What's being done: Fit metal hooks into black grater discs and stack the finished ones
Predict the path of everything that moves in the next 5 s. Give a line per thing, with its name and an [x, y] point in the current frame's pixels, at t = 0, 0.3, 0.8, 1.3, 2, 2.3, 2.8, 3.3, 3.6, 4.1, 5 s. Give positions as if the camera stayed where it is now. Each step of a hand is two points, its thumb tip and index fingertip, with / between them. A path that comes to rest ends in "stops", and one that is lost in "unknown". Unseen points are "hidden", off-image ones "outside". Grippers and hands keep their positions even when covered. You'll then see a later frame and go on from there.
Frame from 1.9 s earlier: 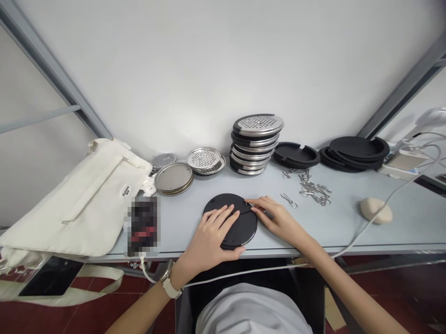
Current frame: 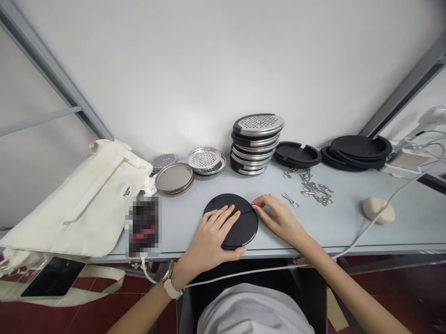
right hand: [256, 206]/[254, 208] [255, 206]/[250, 205] [255, 205]/[252, 202] [258, 203]/[256, 194] [255, 206]/[249, 203] [255, 206]/[249, 205] [254, 206]/[252, 208] [254, 205]/[252, 204] [255, 206]/[250, 204] [254, 206]/[257, 213] [254, 206]/[260, 217]

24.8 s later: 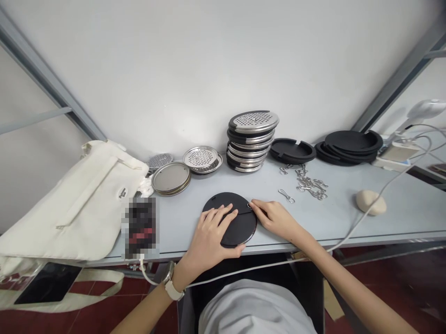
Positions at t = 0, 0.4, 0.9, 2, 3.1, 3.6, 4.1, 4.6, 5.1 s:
right hand: [251, 205]/[256, 217] [252, 205]/[258, 218] [253, 206]/[258, 216] [252, 207]/[251, 207] stops

